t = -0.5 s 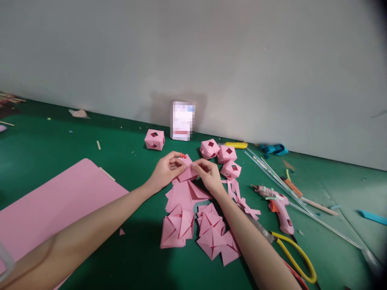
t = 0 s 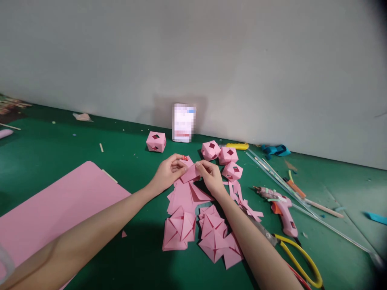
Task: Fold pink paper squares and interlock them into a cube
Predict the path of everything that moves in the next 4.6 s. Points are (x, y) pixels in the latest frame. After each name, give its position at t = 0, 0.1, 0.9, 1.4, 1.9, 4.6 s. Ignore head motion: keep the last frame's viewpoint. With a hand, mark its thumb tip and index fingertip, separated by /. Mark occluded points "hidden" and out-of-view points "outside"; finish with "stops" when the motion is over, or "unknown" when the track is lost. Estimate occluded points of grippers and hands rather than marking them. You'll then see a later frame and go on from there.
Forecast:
folded pink paper square: (189, 170) (189, 169) (188, 169) (189, 169) (199, 163) (187, 162)
left hand: (190, 168)/(186, 161) (190, 168)/(185, 160) (189, 170)/(185, 162) (189, 169)/(185, 163) (186, 167)/(182, 163) (186, 146)/(186, 149)
right hand: (197, 162)/(195, 170) (196, 163)/(195, 170) (194, 167)/(193, 168) (197, 161)/(198, 164) (210, 154)/(210, 160) (187, 163)/(192, 164)

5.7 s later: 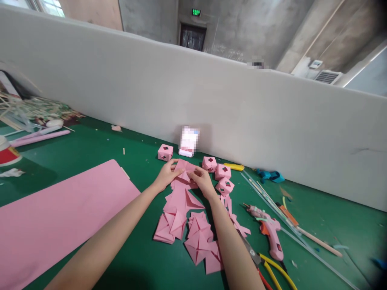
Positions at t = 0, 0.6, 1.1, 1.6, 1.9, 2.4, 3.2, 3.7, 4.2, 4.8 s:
folded pink paper square: (184, 170) (186, 172) (186, 171) (190, 167) (191, 167) (193, 167) (191, 168) stops
left hand: (186, 170)/(182, 161) (185, 168)/(183, 161) (185, 169)/(181, 158) (189, 173)/(184, 159) (189, 173)/(185, 159) (190, 173)/(188, 160) (190, 172)/(186, 155) (191, 172)/(183, 154) (190, 171)/(184, 157) (191, 170)/(186, 159)
right hand: (187, 172)/(193, 175) (190, 171)/(188, 171) (186, 173)/(188, 176) (190, 168)/(194, 172) (190, 168)/(192, 173) (190, 168)/(193, 174) (189, 169)/(189, 171) (190, 168)/(192, 172) stops

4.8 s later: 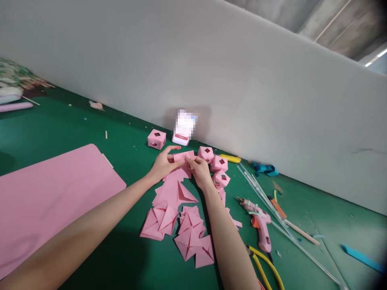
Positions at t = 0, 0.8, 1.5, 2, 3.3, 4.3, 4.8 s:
left hand: (185, 161)/(180, 148) (181, 155)/(173, 144) (179, 153)/(170, 142) (181, 160)/(176, 145) (179, 160)/(178, 146) (182, 159)/(179, 150) (181, 157)/(177, 149)
right hand: (187, 156)/(190, 164) (184, 157)/(186, 162) (185, 158)/(186, 162) (183, 159)/(187, 162) (184, 160)/(186, 162) (182, 159)/(187, 162) (189, 154)/(192, 154)

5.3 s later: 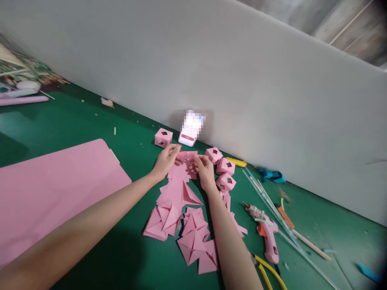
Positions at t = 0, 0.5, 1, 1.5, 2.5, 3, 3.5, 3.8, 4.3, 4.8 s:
left hand: (182, 146)/(182, 148) (184, 148)/(181, 147) (186, 153)/(180, 144) (184, 157)/(183, 146) (186, 158)/(186, 153) (186, 158)/(186, 153) (187, 158)/(185, 152) (189, 158)/(186, 152) (189, 159)/(187, 152) (190, 161)/(189, 152)
right hand: (195, 155)/(195, 159) (189, 157)/(191, 160) (182, 163)/(186, 157) (186, 160)/(188, 156) (198, 155)/(194, 161) (194, 158)/(191, 161) (197, 156)/(194, 164) (193, 158)/(190, 163) (190, 157)/(192, 162) (187, 161)/(194, 165)

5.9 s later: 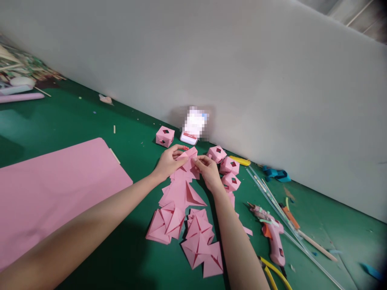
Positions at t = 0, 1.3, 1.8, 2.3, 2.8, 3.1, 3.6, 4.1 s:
left hand: (189, 158)/(188, 150) (189, 158)/(188, 150) (188, 160)/(188, 151) (188, 161)/(188, 151) (187, 159)/(187, 150) (188, 160)/(187, 150) (187, 158)/(183, 146) (184, 156)/(180, 144)
right hand: (193, 158)/(195, 160) (192, 159)/(193, 160) (195, 157)/(194, 159) (197, 156)/(197, 159) (199, 154)/(195, 157) (195, 156)/(195, 162) (191, 158)/(192, 166) (188, 161)/(189, 167)

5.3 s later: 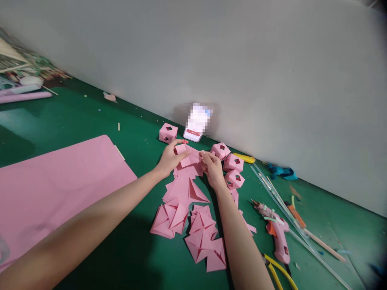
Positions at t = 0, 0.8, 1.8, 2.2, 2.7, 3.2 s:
left hand: (190, 151)/(187, 143) (187, 146)/(182, 140) (195, 153)/(192, 148) (193, 155)/(193, 148) (191, 152)/(190, 146) (192, 153)/(191, 145)
right hand: (202, 151)/(198, 155) (200, 154)/(196, 157) (193, 157)/(198, 164) (192, 157)/(199, 164) (195, 155)/(198, 162) (195, 155)/(198, 162)

